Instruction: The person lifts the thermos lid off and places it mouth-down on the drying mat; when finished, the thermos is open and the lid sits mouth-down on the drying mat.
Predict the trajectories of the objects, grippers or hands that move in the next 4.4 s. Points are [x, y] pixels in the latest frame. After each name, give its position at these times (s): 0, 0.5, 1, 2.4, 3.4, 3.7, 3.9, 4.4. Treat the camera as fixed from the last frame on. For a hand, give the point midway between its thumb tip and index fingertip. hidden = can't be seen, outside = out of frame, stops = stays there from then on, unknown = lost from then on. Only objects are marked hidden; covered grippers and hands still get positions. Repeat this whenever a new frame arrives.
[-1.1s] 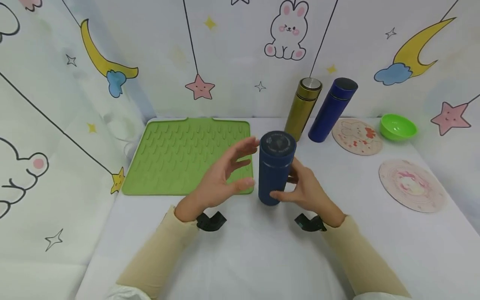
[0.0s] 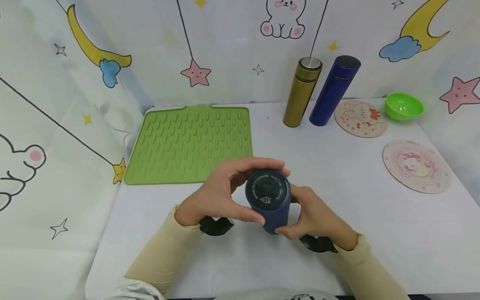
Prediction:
navy thermos body: [275, 220] [278, 218] [278, 218] [286, 199] [339, 174] [373, 174] [394, 176] [436, 187]
navy thermos lid: [268, 191] [269, 192] [268, 190] [265, 173] [206, 161] [184, 160] [172, 158] [159, 156]
left hand: [276, 194] [275, 196] [273, 189] [268, 175] [210, 161] [187, 157] [174, 156] [161, 153]
right hand: [273, 212] [274, 209] [276, 210] [282, 195] [341, 178] [375, 179] [393, 182] [439, 191]

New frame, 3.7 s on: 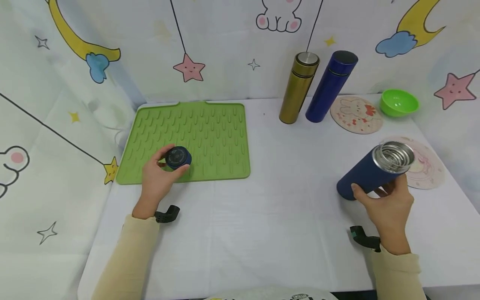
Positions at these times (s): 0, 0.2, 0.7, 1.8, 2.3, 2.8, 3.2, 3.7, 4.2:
navy thermos body: [371, 172] [392, 174] [433, 185] [449, 197] stops
navy thermos lid: [178, 158] [165, 157] [152, 155] stops
left hand: [182, 156] [168, 154] [154, 152] [153, 152] [152, 150] [192, 166] [217, 182] [221, 183] [221, 183]
right hand: [371, 176] [389, 178] [433, 187] [461, 196] [478, 219] [381, 185] [333, 149] [306, 107] [296, 93]

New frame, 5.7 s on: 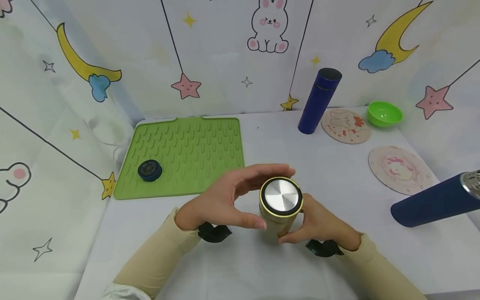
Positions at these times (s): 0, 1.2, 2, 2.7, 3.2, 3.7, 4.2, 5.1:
gold thermos body: [278, 226] hidden [275, 216] hidden hidden [283, 218] [283, 217] [323, 178]
gold thermos lid with silver top: [281, 198] [277, 228] [270, 194] [272, 258] [277, 232] [273, 198] [271, 195] [210, 175]
left hand: [279, 199] [287, 231] [284, 197] [282, 268] [286, 240] [281, 200] [278, 196] [214, 173]
right hand: [276, 221] [279, 243] [271, 215] [278, 265] [274, 242] [275, 217] [274, 217] [322, 183]

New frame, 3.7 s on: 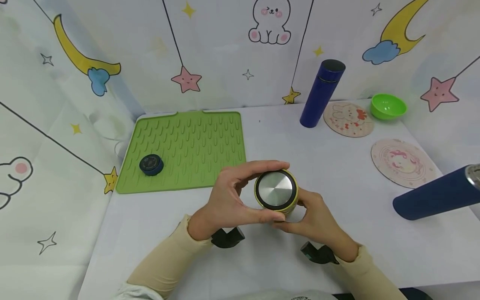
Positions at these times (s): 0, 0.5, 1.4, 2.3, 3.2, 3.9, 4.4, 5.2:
gold thermos body: [285, 212] [285, 210] [326, 171] [381, 158] [385, 157] stops
gold thermos lid with silver top: [276, 191] [274, 188] [211, 169] [183, 165] [179, 161] stops
left hand: [284, 194] [281, 190] [216, 167] [187, 160] [182, 156] [179, 154] [202, 169] [228, 190]
right hand: [277, 211] [276, 210] [324, 177] [379, 159] [387, 159] [391, 186] [339, 172] [326, 105]

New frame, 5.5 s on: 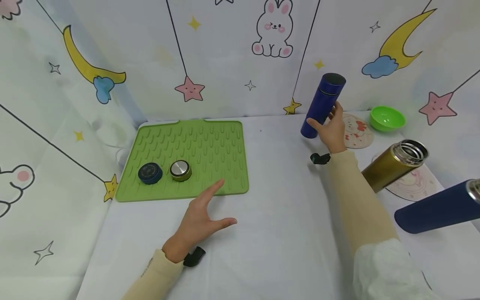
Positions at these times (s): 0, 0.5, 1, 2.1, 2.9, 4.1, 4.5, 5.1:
glossy royal blue thermos body: [319, 114] [319, 114] [307, 137] [289, 198] [287, 200] [291, 199] [291, 185] [283, 218]
royal blue thermos lid with black top: [332, 83] [332, 84] [320, 108] [279, 220] [272, 220] [277, 219] [272, 195] [274, 246]
left hand: [230, 201] [232, 202] [240, 201] [279, 218] [275, 220] [281, 217] [276, 198] [279, 250]
right hand: [324, 108] [323, 108] [309, 131] [283, 205] [282, 200] [284, 206] [285, 193] [275, 226]

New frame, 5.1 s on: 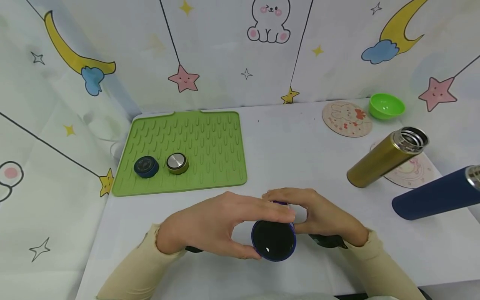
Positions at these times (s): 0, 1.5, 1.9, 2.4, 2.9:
glossy royal blue thermos body: [282, 208] [294, 176] [313, 165] [333, 158] [341, 155]
royal blue thermos lid with black top: [273, 238] [245, 180] [225, 165] [214, 158] [212, 158]
left hand: [278, 241] [249, 181] [227, 166] [217, 156] [215, 155]
right hand: [274, 217] [294, 180] [311, 174] [330, 163] [339, 159]

